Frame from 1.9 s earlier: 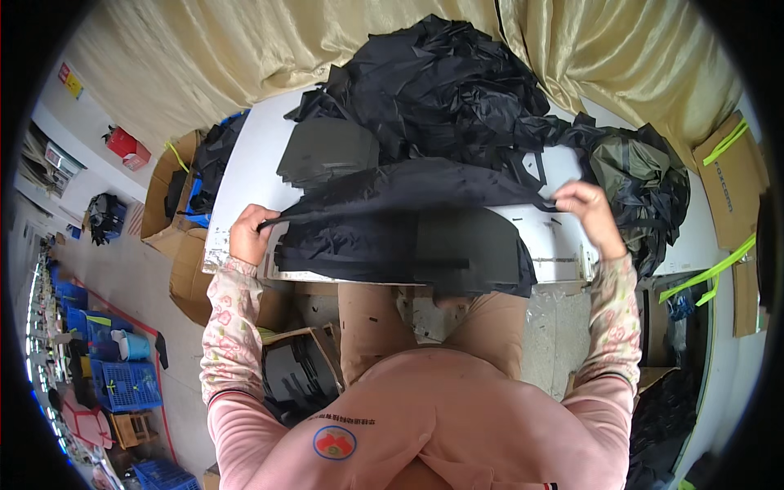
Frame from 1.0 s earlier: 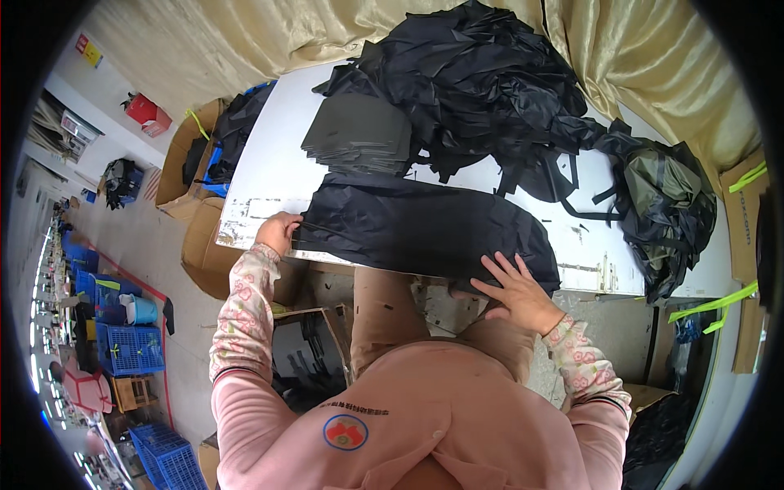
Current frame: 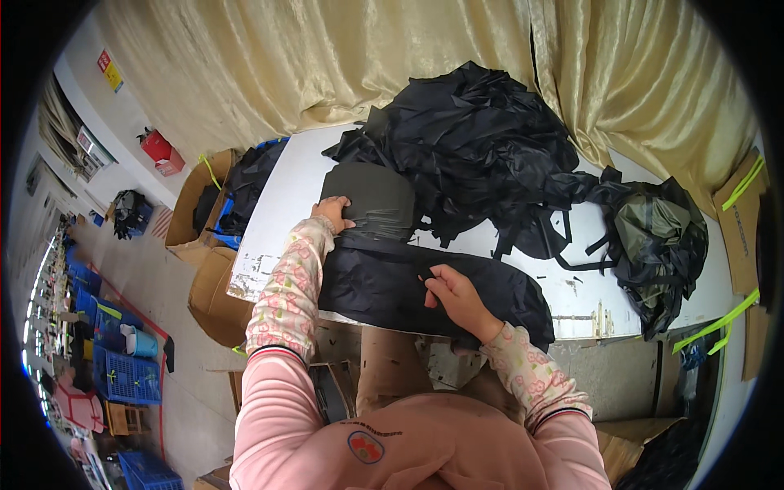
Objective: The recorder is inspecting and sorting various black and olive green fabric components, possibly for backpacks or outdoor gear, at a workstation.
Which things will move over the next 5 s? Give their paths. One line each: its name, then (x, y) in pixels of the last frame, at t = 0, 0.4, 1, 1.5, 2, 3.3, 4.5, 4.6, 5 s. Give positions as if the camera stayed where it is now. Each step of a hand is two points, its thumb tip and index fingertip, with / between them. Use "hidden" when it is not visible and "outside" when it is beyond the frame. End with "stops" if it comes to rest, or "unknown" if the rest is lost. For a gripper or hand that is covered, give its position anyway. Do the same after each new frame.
dark gray foam pad: (369, 194) (369, 183) (469, 246) (441, 246) (490, 299) (496, 293) (490, 302) stops
black fabric panel with strap: hidden hidden hidden hidden hidden hidden (539, 184) (540, 184) (515, 149)
left hand: (351, 227)/(346, 205) (352, 215)/(351, 203) (399, 269)/(426, 244) (362, 275)/(350, 227) (286, 279)/(280, 268) (481, 319)/(486, 312) unknown
right hand: (431, 282)/(425, 282) (426, 280)/(426, 284) (432, 274)/(432, 250) (501, 288)/(498, 273) (532, 319)/(533, 311) (537, 317)/(542, 306) (533, 228)/(537, 213) (536, 228)/(543, 214) (563, 205)/(555, 172)

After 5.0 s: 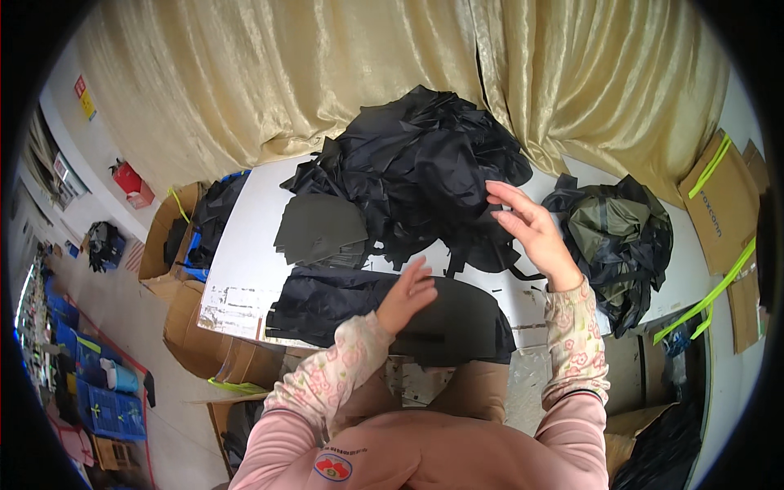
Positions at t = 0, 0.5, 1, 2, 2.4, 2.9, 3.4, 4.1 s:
black fabric panel with strap: (451, 171) (411, 232) (356, 234) (419, 341) (412, 323) (385, 270) (387, 319) (369, 329)
left hand: (436, 297)/(429, 262) (416, 261)/(412, 228) (338, 249)/(355, 237) (397, 329)/(419, 318) (363, 347)/(374, 340) (283, 274)/(278, 270) (314, 343)/(311, 333) (349, 292)/(340, 290)
right hand: (500, 220)/(491, 189) (471, 266)/(452, 229) (452, 295)/(458, 267) (463, 289)/(459, 277) (505, 209)/(508, 201) (513, 253)/(513, 249) (482, 362)/(479, 352) (385, 301)/(380, 305)

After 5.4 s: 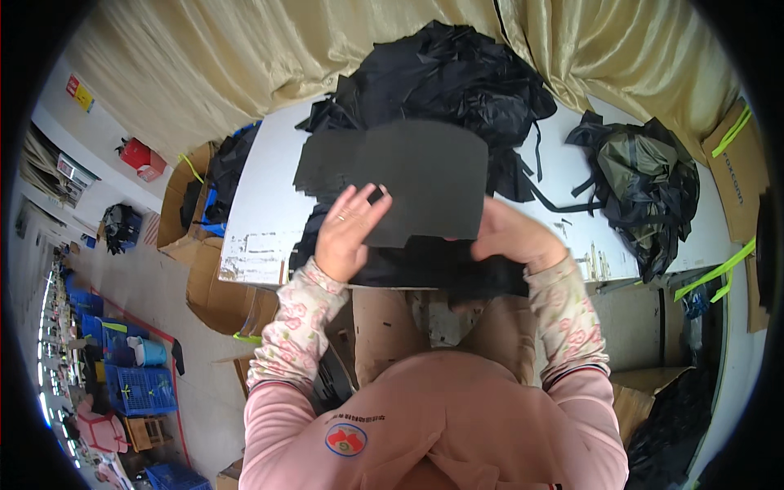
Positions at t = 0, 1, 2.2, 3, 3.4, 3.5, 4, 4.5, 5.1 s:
dark gray foam pad: (420, 184) (487, 251) (482, 241) (479, 249) stops
black fabric panel with strap: hidden hidden hidden hidden (503, 124) (503, 124) (493, 119) (453, 156) (445, 192)
left hand: (356, 233)/(388, 198) (302, 250)/(294, 247) (474, 279)/(479, 269) (475, 310)/(490, 268) (470, 312)/(487, 272) (469, 313)/(486, 272) (472, 315)/(487, 271) (432, 187)/(441, 169) (460, 190)/(458, 167)
right hand: (468, 252)/(439, 208) (530, 267)/(533, 259) (527, 266)/(533, 251) (531, 226)/(536, 222) (483, 163)/(487, 151) (483, 156)/(488, 142) (493, 133)/(495, 128) (481, 113)/(471, 93) (430, 159)/(411, 134)

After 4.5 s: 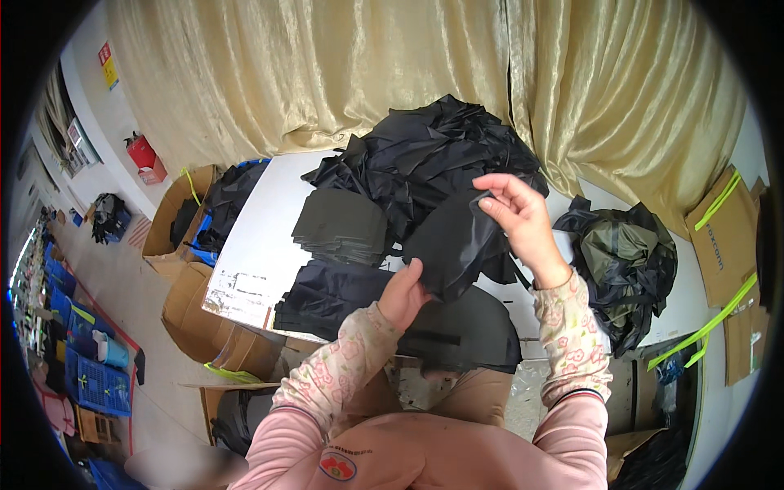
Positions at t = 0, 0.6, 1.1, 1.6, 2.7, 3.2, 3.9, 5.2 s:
black fabric panel with strap: (453, 243) (447, 286) (492, 167) (439, 233) (401, 316) stops
dark gray foam pad: (341, 218) (341, 218) (341, 218) (341, 218) (341, 218) (341, 218) (343, 220) (413, 255)
left hand: (428, 267)/(437, 249) (456, 278)/(457, 256) (420, 278)/(410, 273) (305, 243)/(303, 236) (288, 307)/(293, 301) (354, 288)/(372, 274) (326, 246)/(327, 225) (348, 288)/(380, 260)
right hand: (485, 207)/(480, 187) (438, 252)/(425, 226) (587, 70)/(576, 53) (579, 218)/(579, 213) (452, 396)/(440, 354) (386, 311)/(383, 271) (403, 305)/(399, 304) (455, 321)/(436, 280)

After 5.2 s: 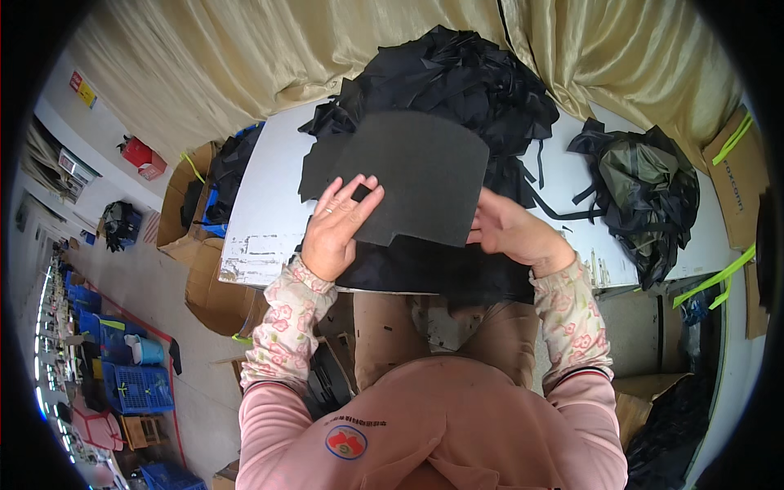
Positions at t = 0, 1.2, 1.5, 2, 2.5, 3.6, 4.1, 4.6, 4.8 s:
dark gray foam pad: (414, 179) (476, 254) (471, 249) (474, 250) (475, 261) stops
black fabric panel with strap: hidden hidden hidden hidden hidden (442, 198) (445, 195) (436, 174) (434, 154)
left hand: (353, 225)/(381, 190) (402, 294)/(420, 304) (458, 274)/(476, 277) (463, 277)/(469, 273) (477, 316)/(490, 275) (444, 209)/(444, 199) (441, 254)/(457, 248) (445, 241)/(411, 180) (457, 244)/(449, 200)
right hand: (468, 244)/(442, 203) (525, 266)/(525, 260) (529, 260)/(526, 255) (524, 270)/(528, 258) (532, 237)/(534, 235) (467, 264)/(458, 239) (472, 194)/(461, 152) (446, 140)/(442, 129) (464, 93)/(458, 83)

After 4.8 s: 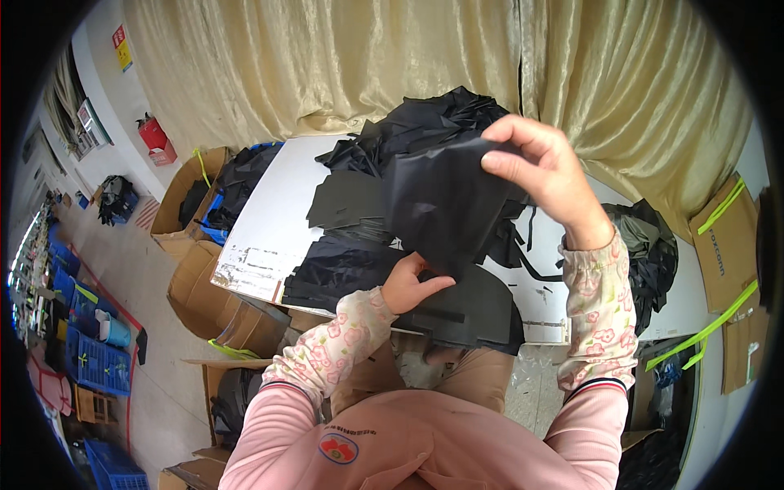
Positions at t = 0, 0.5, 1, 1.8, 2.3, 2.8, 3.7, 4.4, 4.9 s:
black fabric panel with strap: (447, 206) (470, 138) (459, 231) (443, 117) (468, 144) (406, 262) (408, 291) (409, 284) (409, 284)
left hand: (450, 287)/(448, 248) (437, 242)/(434, 229) (333, 245)/(339, 233) (435, 267)/(414, 224) (409, 246)/(401, 236) (309, 285)/(316, 273) (298, 287)/(303, 281) (366, 245)/(392, 230) (282, 259)/(281, 255)
right hand: (485, 162)/(481, 153) (546, 91)/(537, 73) (565, 167)/(557, 150) outside outside (533, 272)/(528, 266) unknown

